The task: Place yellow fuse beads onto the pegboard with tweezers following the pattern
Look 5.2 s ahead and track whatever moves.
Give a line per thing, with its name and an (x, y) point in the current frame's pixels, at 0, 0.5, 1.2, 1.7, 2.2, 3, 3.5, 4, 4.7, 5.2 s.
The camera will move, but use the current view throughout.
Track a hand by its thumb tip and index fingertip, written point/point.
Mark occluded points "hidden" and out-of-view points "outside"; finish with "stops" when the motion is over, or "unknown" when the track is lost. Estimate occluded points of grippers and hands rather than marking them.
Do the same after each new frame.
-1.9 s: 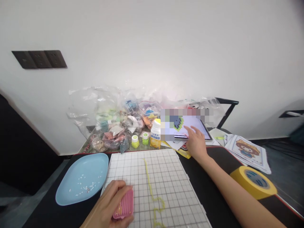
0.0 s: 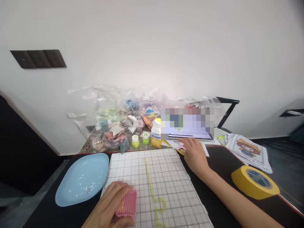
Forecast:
pink ridged bead tray: (127, 203) (127, 203) (129, 207) (128, 208) (128, 206) (128, 207) (128, 206) (128, 207) (128, 204) (131, 195)
pink tweezers: (183, 148) (183, 144) (182, 140) (182, 136) (182, 132) hidden hidden hidden (189, 159) (145, 177)
left hand: (132, 222)/(133, 190) (132, 216)/(135, 191) (135, 221)/(137, 191) (136, 221)/(137, 191) (135, 221)/(135, 190) (135, 223)/(136, 191) (136, 219)/(136, 190) (135, 217)/(136, 190) (133, 212)/(132, 183) (137, 202)/(138, 185)
right hand: (186, 146)/(179, 140) (189, 139)/(180, 125) (189, 143)/(180, 131) (188, 139)/(180, 128) (188, 134)/(182, 128) (187, 136)/(182, 127) (187, 138)/(181, 129) (187, 139)/(182, 128) (185, 150)/(179, 143) (146, 179)/(142, 177)

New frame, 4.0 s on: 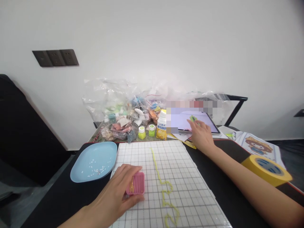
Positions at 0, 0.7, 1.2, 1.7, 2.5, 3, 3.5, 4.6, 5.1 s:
pink ridged bead tray: (136, 184) (135, 181) (138, 175) (141, 169) (141, 169) (140, 167) (139, 167) (142, 164) (142, 161)
pink tweezers: hidden (195, 145) (152, 158) (145, 159) (145, 159) (155, 141) (156, 143) (161, 142) (156, 145)
left hand: (143, 193)/(143, 171) (141, 188)/(140, 164) (144, 181)/(145, 166) (143, 177)/(141, 152) (144, 176)/(142, 152) (142, 175)/(141, 152) (142, 173)/(145, 155) (152, 165)/(148, 149) (151, 160)/(150, 146)
right hand: (192, 131)/(187, 121) (190, 136)/(185, 131) (153, 159)/(149, 159) (149, 159)/(142, 158) (149, 160)/(143, 159) (156, 141)/(153, 143) (157, 144)/(154, 145) (161, 142)/(158, 143) (159, 145)/(155, 146)

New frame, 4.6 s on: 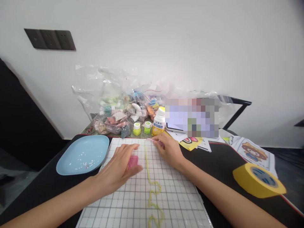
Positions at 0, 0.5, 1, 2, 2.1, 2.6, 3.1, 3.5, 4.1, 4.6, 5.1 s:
pink tweezers: (155, 141) (150, 144) (150, 143) (149, 145) (149, 145) (149, 145) (148, 146) (148, 145) (148, 145) (148, 145) (144, 163)
left hand: (142, 165)/(140, 148) (140, 161)/(142, 144) (139, 159)/(141, 142) (139, 159)/(138, 140) (139, 159)/(138, 140) (138, 158)/(137, 139) (138, 161)/(141, 141) (138, 163)/(140, 140) (138, 164)/(139, 139) (138, 176)/(134, 137) (133, 171)/(135, 142)
right hand: (155, 141)/(151, 141) (153, 144)/(149, 144) (153, 143)/(149, 143) (153, 145)/(149, 144) (153, 145)/(148, 143) (152, 145)/(148, 145) (152, 145)/(148, 144) (152, 145)/(148, 144) (152, 145)/(148, 144) (152, 145)/(148, 143) (145, 163)/(143, 162)

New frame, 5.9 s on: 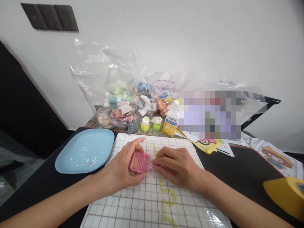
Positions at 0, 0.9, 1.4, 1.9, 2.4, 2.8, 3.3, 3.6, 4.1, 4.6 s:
pink tweezers: (154, 165) (160, 145) (159, 145) (159, 144) (160, 145) (149, 160) (148, 162) (148, 162) (156, 146) (160, 144)
left hand: (143, 171)/(146, 141) (158, 179)/(154, 140) (159, 177)/(153, 139) (158, 176)/(152, 138) (156, 190)/(150, 138) (143, 171)/(149, 138) (144, 174)/(150, 138) (145, 175)/(150, 139) stops
right hand: (156, 167)/(153, 165) (161, 144)/(160, 145) (160, 144)/(160, 145) (161, 144)/(160, 145) (162, 145)/(160, 145) (156, 161)/(147, 158) (155, 162)/(147, 161) (155, 162)/(147, 162) (162, 147)/(157, 145) (162, 144)/(160, 145)

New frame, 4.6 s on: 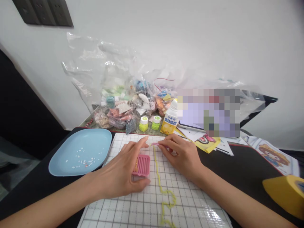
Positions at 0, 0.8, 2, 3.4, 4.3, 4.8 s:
pink tweezers: (158, 144) (158, 145) (147, 155) (146, 155) (158, 145) (158, 146)
right hand: (161, 144)/(158, 144) (161, 145)/(158, 145) (155, 157)/(145, 155) (154, 158)/(145, 155) (162, 145)/(158, 145) (161, 145)/(159, 146)

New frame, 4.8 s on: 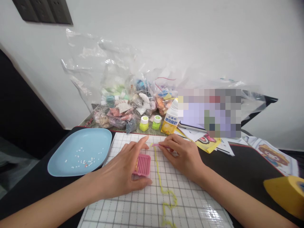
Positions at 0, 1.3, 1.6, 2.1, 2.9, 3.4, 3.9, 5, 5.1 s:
pink tweezers: (159, 146) (159, 146) (159, 145) (160, 146) (160, 145) (147, 157) (147, 157) (158, 146) (158, 146)
right hand: (161, 145)/(160, 146) (161, 145)/(159, 145) (161, 145)/(160, 145) (161, 145)/(161, 146) (162, 144)/(161, 144) (156, 159)/(146, 156) (155, 159)/(146, 157) (162, 146)/(158, 146) (161, 146)/(159, 146)

